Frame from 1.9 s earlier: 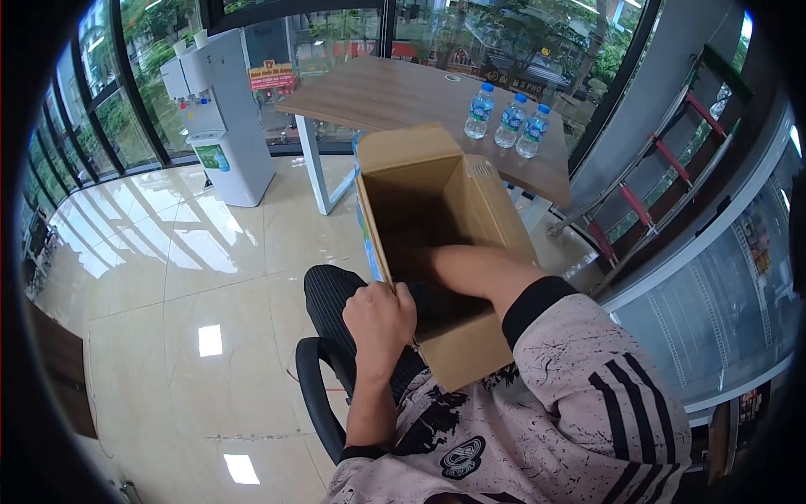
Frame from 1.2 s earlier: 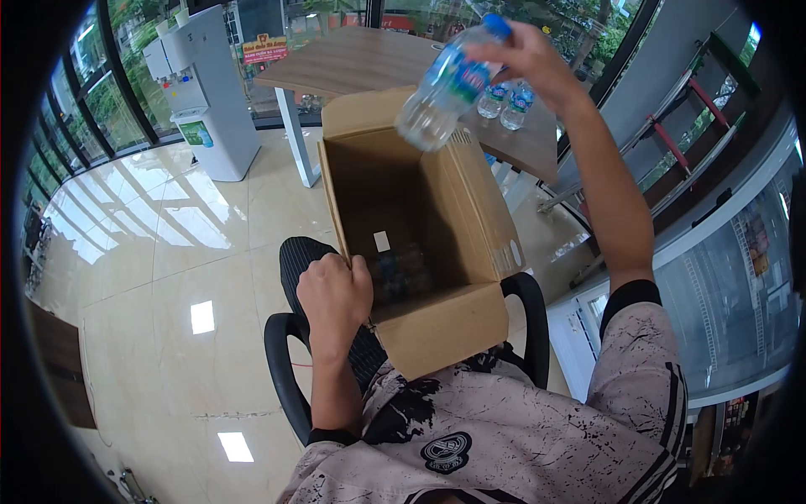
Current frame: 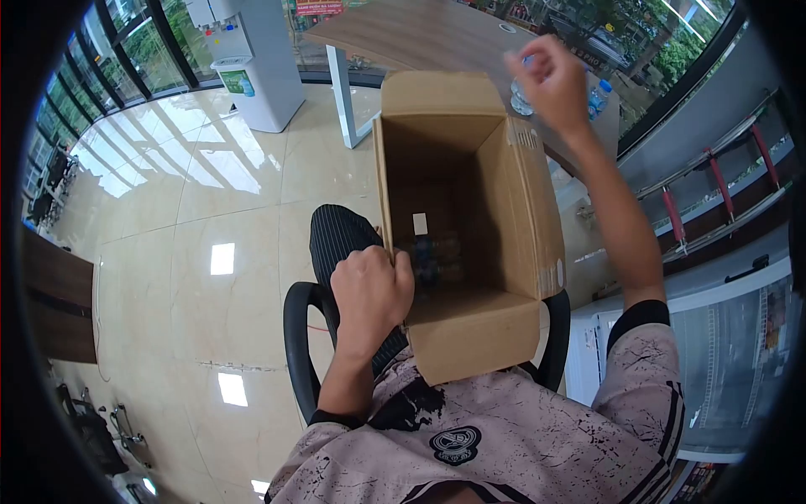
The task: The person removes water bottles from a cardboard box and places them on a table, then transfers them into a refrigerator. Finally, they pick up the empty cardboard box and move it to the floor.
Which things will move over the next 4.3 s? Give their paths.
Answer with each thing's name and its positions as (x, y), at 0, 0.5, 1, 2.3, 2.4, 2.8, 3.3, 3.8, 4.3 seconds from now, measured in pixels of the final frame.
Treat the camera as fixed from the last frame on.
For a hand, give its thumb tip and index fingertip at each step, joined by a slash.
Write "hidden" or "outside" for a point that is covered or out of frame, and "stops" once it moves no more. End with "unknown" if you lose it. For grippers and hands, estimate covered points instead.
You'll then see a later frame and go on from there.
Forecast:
cardboard box: (466, 220) (469, 235) (464, 225) (475, 229) (476, 227) (480, 225) (485, 249) (494, 233) (470, 235)
left hand: (396, 254)/(382, 277) (413, 267)/(397, 283) (406, 258)/(390, 275) (406, 279)/(390, 301) (406, 274)/(391, 296) (412, 262)/(397, 281) (422, 283)/(406, 297) (434, 274)/(418, 286) (403, 253)/(387, 269)
right hand: (505, 68)/(524, 62) (434, 247)/(429, 230) (432, 253)/(422, 232) (558, 96)/(580, 98) (555, 96)/(577, 96) (531, 91)/(545, 88) (421, 270)/(420, 255) (425, 272)/(422, 255) (462, 266)/(468, 220)

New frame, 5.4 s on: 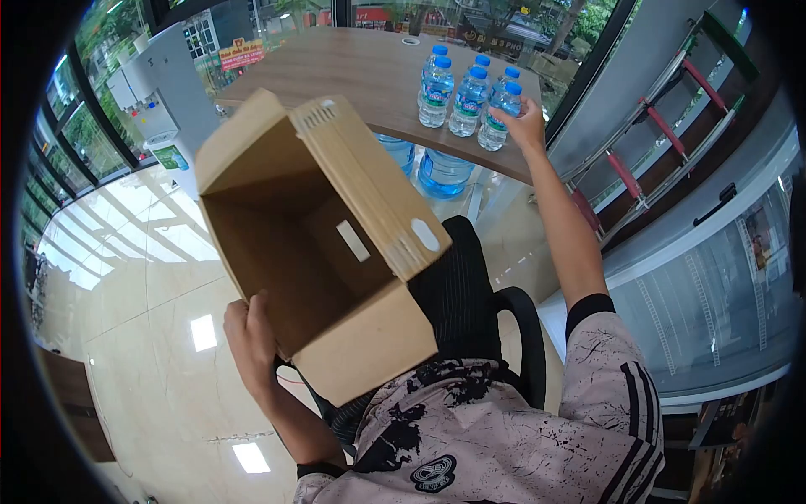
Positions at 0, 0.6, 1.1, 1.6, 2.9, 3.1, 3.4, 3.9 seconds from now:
cardboard box: (321, 242) (199, 186) (239, 239) (267, 252) (273, 243) stops
left hand: (256, 295)/(256, 317) (187, 235)/(199, 255) (240, 268)/(251, 278) (278, 277)/(277, 286) (409, 312)/(417, 280) (403, 310)/(411, 277) stops
right hand: (491, 112)/(515, 99) (485, 148)/(510, 131) (523, 271)/(551, 252) (548, 345)/(569, 343) (540, 380)/(556, 382) (538, 376)/(554, 376) stops

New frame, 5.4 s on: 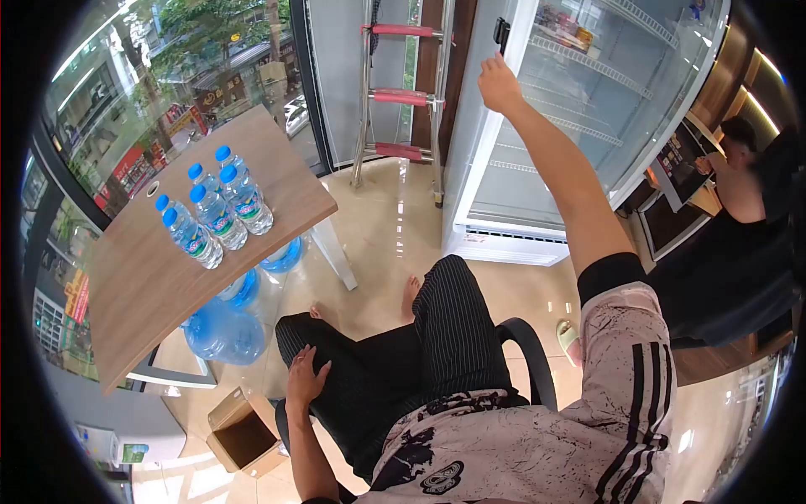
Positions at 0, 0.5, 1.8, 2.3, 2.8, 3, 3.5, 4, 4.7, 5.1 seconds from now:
small water bottle: (194, 239) (194, 239) (194, 239) (194, 239) (194, 239) (201, 244) (203, 249) (279, 228) (468, 155) (514, 142)
small water bottle: (219, 218) (219, 218) (219, 218) (219, 218) (219, 218) (222, 220) (223, 225) (318, 213) (543, 153) (529, 139)
small water bottle: (247, 202) (247, 202) (247, 202) (247, 202) (247, 202) (247, 202) (246, 200) (416, 170) (562, 165) (548, 143)
glass refrigerator door: (598, 101) (584, 77) (616, 137) (630, 229) (630, 252) (625, 226) stops
left hand: (330, 365)/(313, 348) (320, 387)/(301, 373) (318, 377)/(307, 363) (246, 303)/(232, 295) (200, 204)/(185, 188) (209, 200)/(196, 190) (212, 209)/(198, 201) (317, 202)/(303, 178) (542, 155)/(541, 144) (533, 139)/(529, 130)
right hand: (491, 89)/(489, 79) (482, 72)/(485, 72) (537, 163)/(555, 178) (660, 253)/(699, 260) (683, 283)/(704, 287) (463, 277)/(485, 243) (245, 223)/(258, 191) (395, 201)/(399, 176) (547, 170)/(556, 166) (536, 150)/(547, 145)

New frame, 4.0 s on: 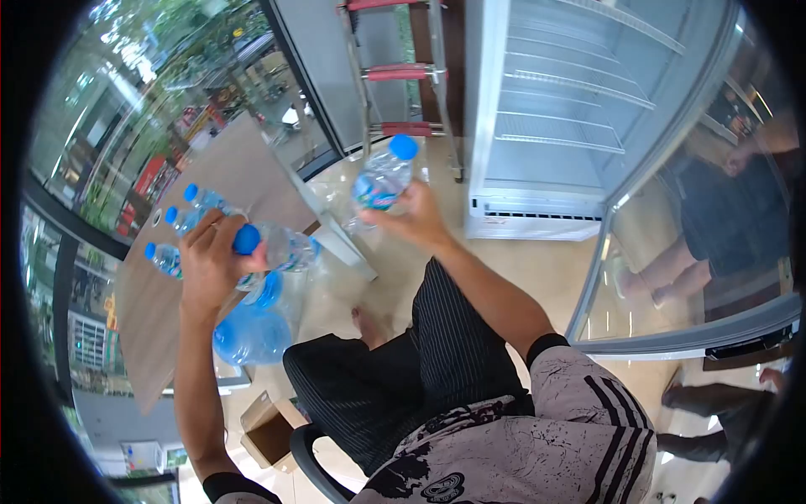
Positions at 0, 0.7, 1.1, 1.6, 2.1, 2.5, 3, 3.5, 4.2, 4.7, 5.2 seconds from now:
small water bottle: (242, 268) (470, 136) (526, 111) (516, 101) (517, 98) (520, 102) (521, 103) (514, 95) stops
small water bottle: (277, 247) (560, 125) (544, 107) (534, 102) (534, 101) (536, 102) (536, 100) stops
small water bottle: (383, 179) (586, 136) (569, 108) (555, 103) (555, 105) (554, 105) (554, 101) stops
small water bottle: (166, 260) (166, 260) (166, 260) (166, 260) (166, 260) (166, 260) (166, 260) (166, 260) (178, 263) (185, 252) (303, 188)
small water bottle: (184, 223) (184, 223) (184, 223) (184, 223) (184, 223) (184, 223) (184, 223) (184, 223) (184, 223) (204, 232) (479, 141)
small water bottle: (208, 203) (208, 203) (208, 203) (208, 203) (208, 203) (208, 203) (208, 203) (208, 203) (219, 207) (308, 183) (567, 135)
left hand: (266, 241)/(243, 222) (561, 126)/(558, 113) (550, 105)/(545, 94) (538, 89)/(526, 76) (539, 85)/(526, 76) (547, 89)/(532, 75) (544, 94)/(529, 81) (419, 272)/(413, 248) (172, 220)/(156, 201) (197, 222)/(180, 213) (476, 143)/(472, 123)
right hand: (367, 217)/(371, 184) (570, 143)/(580, 137) (556, 117)/(568, 110) (545, 113)/(557, 104) (543, 121)/(556, 109) (542, 122)/(555, 111) (542, 121)/(563, 103) (494, 187)/(533, 180) (218, 226)/(219, 193) (305, 199)/(317, 175) (553, 134)/(565, 133)

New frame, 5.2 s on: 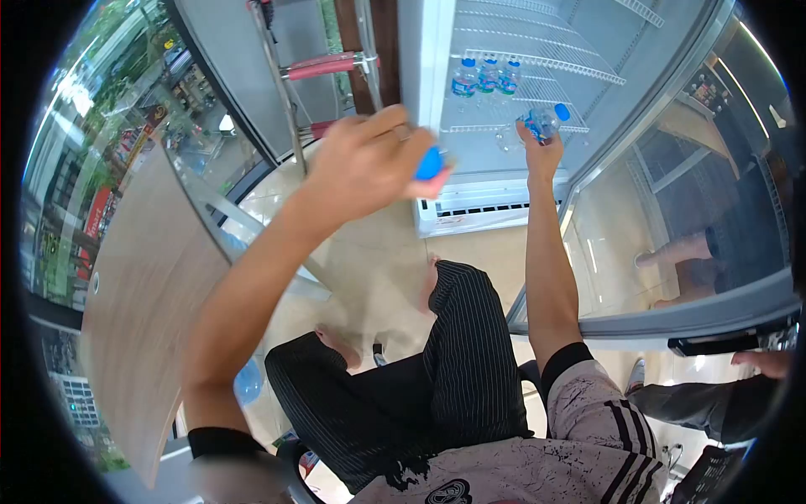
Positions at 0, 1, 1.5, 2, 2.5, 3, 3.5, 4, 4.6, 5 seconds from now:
small water bottle: (221, 245) (467, 104) (468, 96) stops
small water bottle: (432, 165) (499, 96) (494, 90) stops
small water bottle: (535, 126) (522, 92) stops
glass refrigerator door: (680, 208) (680, 208) (680, 208) (680, 208) (700, 241) (671, 82) (631, 34) (593, 44) (589, 83) (588, 131)
left hand: (427, 167)/(420, 141) (514, 91)/(497, 75) (506, 83)/(481, 64) (392, 321)/(384, 304) (338, 404)/(329, 401) (344, 431)/(331, 426) (345, 453)/(332, 451) (350, 473)/(340, 474) (355, 480)/(347, 482) (351, 475)/(341, 475)
right hand: (517, 125)/(529, 121) (507, 106)/(523, 93) (505, 110)/(533, 99) (673, 430)/(723, 391) (660, 303)/(704, 281) (478, 127)/(558, 95) (424, 69)/(472, 22) (417, 55)/(459, 22) (411, 60)/(448, 27) (413, 63)/(453, 28)

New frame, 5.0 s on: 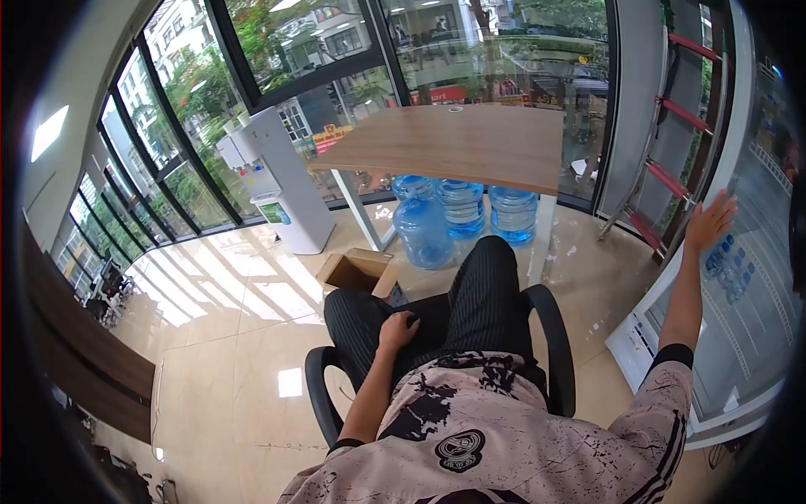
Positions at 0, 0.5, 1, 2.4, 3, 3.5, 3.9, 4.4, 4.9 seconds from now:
left hand: (418, 322)/(412, 316) (423, 321)/(418, 315) (426, 322)/(420, 315) (400, 339)/(391, 337) (399, 338)/(390, 336) (408, 334)/(401, 330) (427, 323)/(421, 316) (457, 313)/(454, 307) (493, 319)/(493, 311)
right hand: (702, 200)/(724, 190) (701, 195)/(716, 180) (700, 177)/(701, 167) (698, 163)/(709, 160) (697, 167)/(711, 166) (696, 166)/(709, 157) (703, 179)/(710, 160) (699, 179)/(707, 168) (710, 177)/(715, 176)

